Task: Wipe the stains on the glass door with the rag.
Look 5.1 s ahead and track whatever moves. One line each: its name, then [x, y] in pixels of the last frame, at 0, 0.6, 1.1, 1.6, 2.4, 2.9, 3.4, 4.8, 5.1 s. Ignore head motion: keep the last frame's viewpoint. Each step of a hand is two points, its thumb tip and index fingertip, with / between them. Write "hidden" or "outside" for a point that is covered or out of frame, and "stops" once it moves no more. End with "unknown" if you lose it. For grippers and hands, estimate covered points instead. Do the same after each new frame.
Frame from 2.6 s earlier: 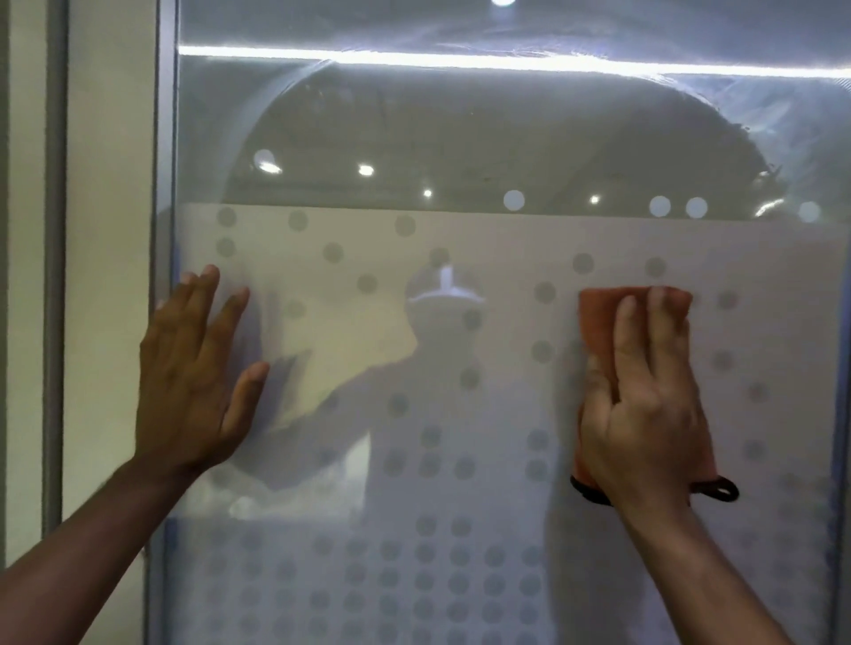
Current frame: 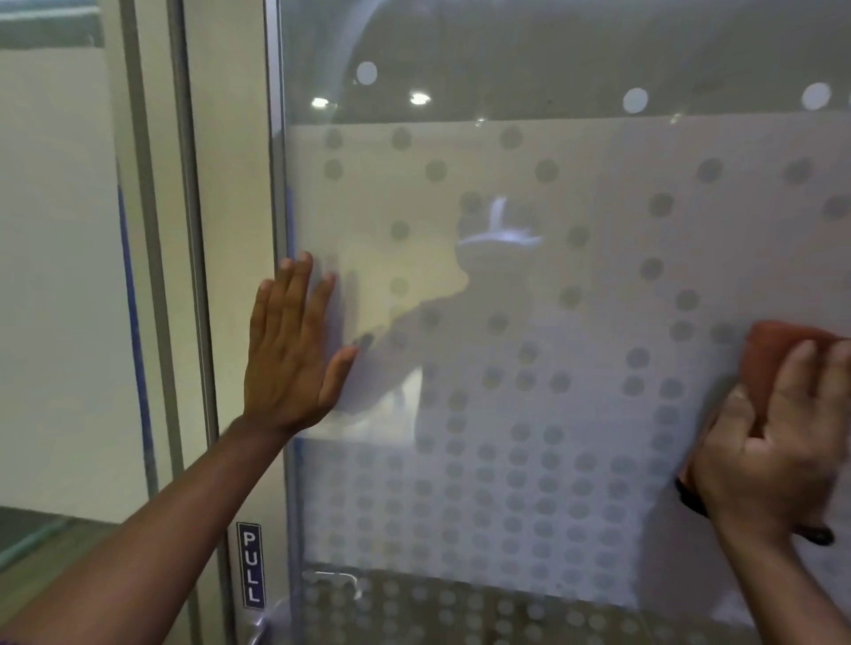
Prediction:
orange rag with black trim: [771, 419] [520, 412] [363, 423] [468, 481] outside [692, 550] [482, 552] outside outside
left hand: [350, 334]/[317, 271] [346, 340]/[322, 272] [296, 351]/[292, 268] [392, 415]/[366, 344] [475, 400]/[450, 334] [477, 402]/[448, 336] [478, 416]/[451, 344] outside outside
right hand: [745, 388]/[821, 351] [484, 389]/[502, 345] [320, 419]/[308, 371] [427, 483]/[400, 447] [829, 506]/outside [644, 534]/[660, 492] [449, 546]/[433, 491] [284, 586]/[338, 549] outside/[319, 582]

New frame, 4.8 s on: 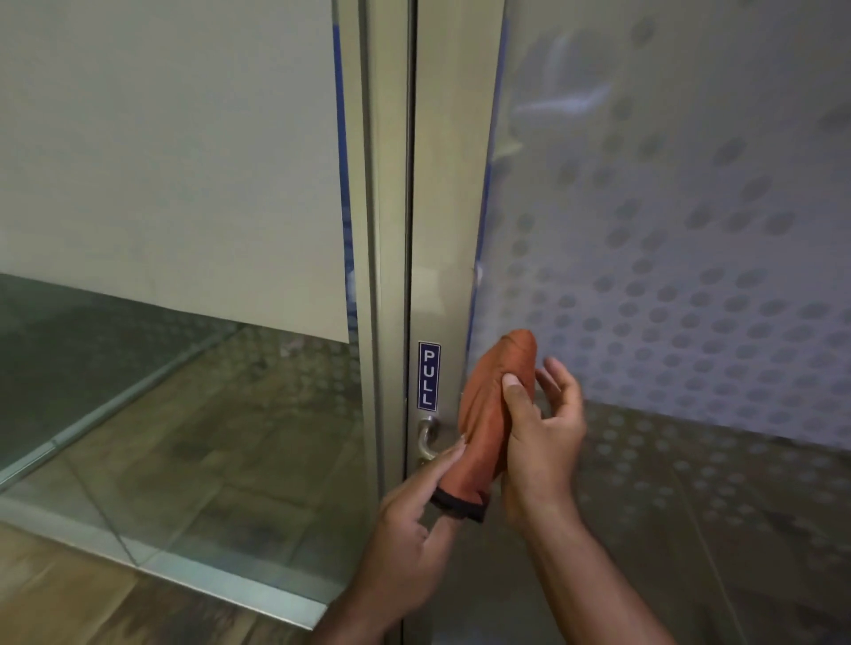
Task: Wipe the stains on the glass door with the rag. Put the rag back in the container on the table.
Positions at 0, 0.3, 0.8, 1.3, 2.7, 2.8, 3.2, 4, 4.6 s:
orange rag with black trim: [487, 423] [454, 487] outside hidden hidden hidden hidden hidden hidden
left hand: [467, 496]/[464, 440] [409, 513]/[413, 473] outside unknown
right hand: [509, 379]/[544, 358] [518, 417]/[536, 379] [477, 614]/outside outside unknown

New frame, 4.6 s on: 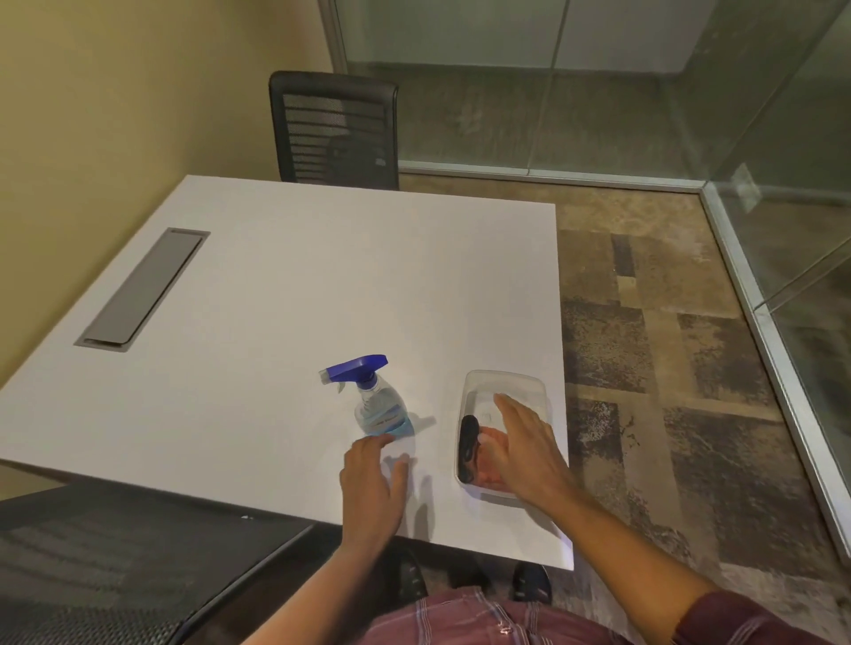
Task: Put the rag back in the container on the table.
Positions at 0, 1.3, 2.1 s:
clear spray bottle with blue trigger: [378, 403] [458, 343] [505, 391]
left hand: [403, 458]/[388, 437] [434, 416]/[412, 374] [495, 485]/[469, 403]
right hand: [480, 435]/[496, 398] [466, 329]/[469, 319] [517, 375]/[519, 367]

